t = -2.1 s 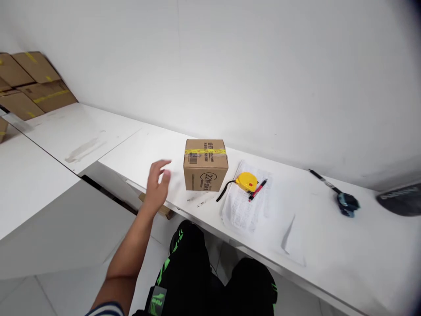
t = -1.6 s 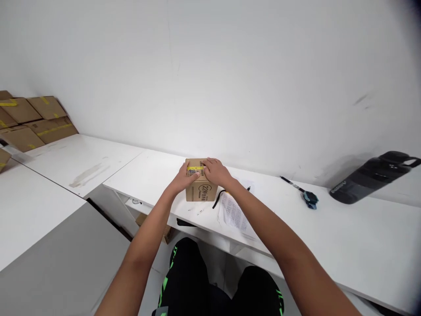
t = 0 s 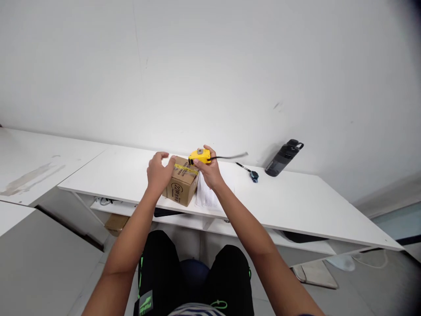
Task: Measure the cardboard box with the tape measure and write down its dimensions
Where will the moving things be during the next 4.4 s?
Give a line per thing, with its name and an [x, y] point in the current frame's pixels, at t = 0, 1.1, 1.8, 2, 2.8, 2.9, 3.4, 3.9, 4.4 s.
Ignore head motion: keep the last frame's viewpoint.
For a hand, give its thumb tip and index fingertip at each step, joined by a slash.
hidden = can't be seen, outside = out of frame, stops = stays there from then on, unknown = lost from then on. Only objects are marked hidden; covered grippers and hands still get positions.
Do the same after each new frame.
small cardboard box with yellow tape: [182, 182] [182, 182] [184, 170] [184, 169] [184, 180] [184, 180] [184, 180] [184, 180] [189, 179]
yellow tape measure: [200, 156] [211, 167] [208, 174] [208, 174] [203, 175] [201, 180] [163, 192] [167, 181] [214, 167]
left hand: [177, 156]/[171, 156] [166, 154]/[163, 152] [174, 160]/[172, 159] [174, 160]/[171, 158] [182, 162]/[177, 159] [186, 158]/[183, 155] [192, 147]/[190, 148] [193, 160]/[192, 162] [202, 167]/[201, 155]
right hand: [195, 160]/[205, 147] [209, 174]/[211, 165] [205, 175]/[209, 174] [204, 176]/[209, 175] [201, 178]/[207, 169] [197, 184]/[207, 168] [160, 200]/[165, 179] [161, 186]/[169, 170] [207, 170]/[219, 157]

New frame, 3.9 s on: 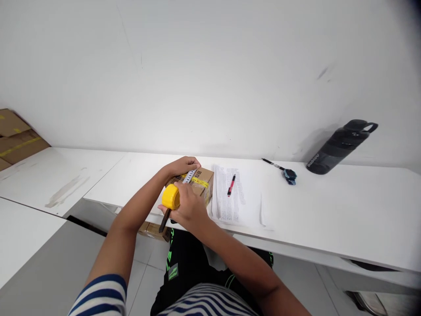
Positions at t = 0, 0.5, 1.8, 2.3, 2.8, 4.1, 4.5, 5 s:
small cardboard box with yellow tape: [199, 186] [193, 197] [171, 193] [174, 187] [173, 190] [172, 183] stops
yellow tape measure: [171, 197] [224, 182] [177, 176] [201, 180] [190, 176] [221, 213] [222, 203] [218, 201]
red and black pen: [232, 184] [232, 184] [232, 184] [232, 184] [232, 184] [232, 184] [242, 174] [263, 195]
left hand: [202, 167]/[201, 169] [208, 182]/[207, 164] [158, 180]/[157, 174] [159, 178]/[158, 173] [157, 179]/[157, 174] [229, 218]/[225, 207] [229, 209]/[223, 199] [225, 206]/[214, 197]
right hand: [162, 205]/[172, 184] [214, 189]/[230, 167] [175, 185]/[173, 172] [198, 189]/[196, 175] [187, 183]/[186, 171] [241, 194]/[236, 180] [239, 175]/[237, 175] [244, 190]/[256, 200]

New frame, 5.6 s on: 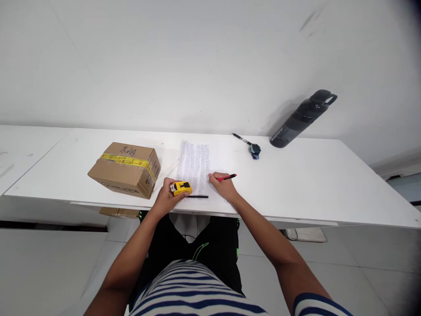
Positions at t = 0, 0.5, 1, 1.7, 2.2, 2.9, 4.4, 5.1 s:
yellow tape measure: [181, 188] [181, 188] [181, 188] [177, 194] [135, 216] [170, 162] [120, 175] [114, 199]
red and black pen: [225, 177] [226, 177] [226, 178] [225, 177] [190, 184] stops
left hand: [188, 193]/[176, 184] [188, 194]/[177, 184] [188, 193]/[177, 185] [184, 198]/[174, 189] [112, 244]/[115, 209] [87, 154]/[86, 161] [139, 152]/[130, 154] [142, 152]/[134, 154]
right hand: [209, 175]/[216, 185] [209, 176]/[218, 185] [210, 176]/[214, 185] [209, 174]/[210, 184] [151, 238]/[147, 189] [168, 171]/[170, 148] [101, 184]/[117, 162] [90, 211]/[109, 185]

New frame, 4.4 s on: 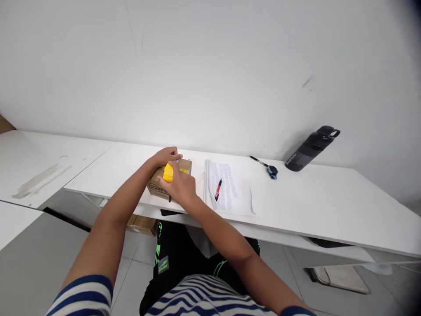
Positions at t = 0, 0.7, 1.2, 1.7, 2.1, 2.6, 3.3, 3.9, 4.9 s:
small cardboard box with yellow tape: [164, 180] [164, 180] [164, 179] [142, 184] [147, 186] [150, 186] [155, 181] stops
yellow tape measure: [168, 173] [162, 191] [187, 182] [142, 158] [129, 165] [136, 163] [171, 166] [178, 165] [173, 166]
left hand: [183, 157]/[175, 158] [185, 158]/[176, 159] [168, 140]/[172, 151] [105, 169]/[127, 165] [133, 176]/[124, 167] [133, 175]/[133, 168] [135, 172]/[134, 165] [135, 172]/[135, 165] [137, 172]/[138, 165]
right hand: [159, 176]/[169, 162] [149, 195]/[161, 179] [183, 185]/[191, 170] [145, 162]/[143, 150] [130, 170]/[123, 160] [134, 168]/[128, 160] [172, 171]/[162, 160] [176, 172]/[168, 163] [174, 174]/[163, 164]

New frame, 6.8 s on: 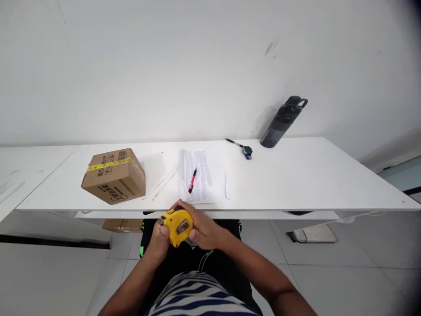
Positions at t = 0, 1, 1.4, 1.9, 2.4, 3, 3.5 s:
yellow tape measure: [178, 226] [182, 190] [190, 178] [183, 177] [180, 173] [183, 179] [182, 177]
red and black pen: [193, 180] [223, 182] [222, 178] stops
left hand: [165, 231]/[178, 207] [191, 197]/[185, 177] [196, 182]/[192, 169] [187, 181]/[182, 169] [189, 175]/[178, 167] [190, 178]/[183, 171] [190, 177]/[183, 170]
right hand: [185, 243]/[179, 205] [208, 174]/[208, 180] [207, 176]/[214, 184] [207, 178]/[216, 185] [208, 177]/[215, 186] [211, 177]/[219, 184] [210, 177]/[219, 184]

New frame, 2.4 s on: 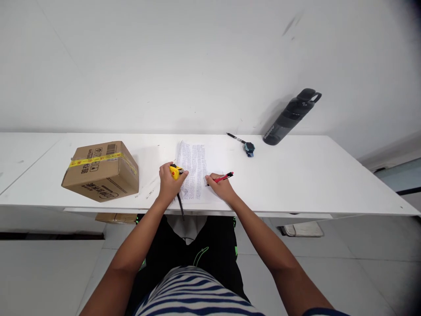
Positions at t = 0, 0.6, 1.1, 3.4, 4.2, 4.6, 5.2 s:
yellow tape measure: [176, 171] [179, 177] [178, 175] [167, 180] [183, 219] [191, 233] [207, 254]
red and black pen: [222, 178] [223, 178] [224, 177] [209, 178] [195, 171] stops
left hand: [186, 173]/[174, 164] [187, 176]/[180, 169] [187, 176]/[179, 168] [165, 176]/[167, 170] [173, 215]/[170, 214] [184, 234]/[164, 231] [147, 249]/[126, 251]
right hand: [206, 176]/[213, 185] [209, 175]/[218, 184] [209, 176]/[218, 184] [214, 172]/[211, 167] [182, 222]/[176, 209] [191, 237]/[185, 224] [207, 256]/[202, 239]

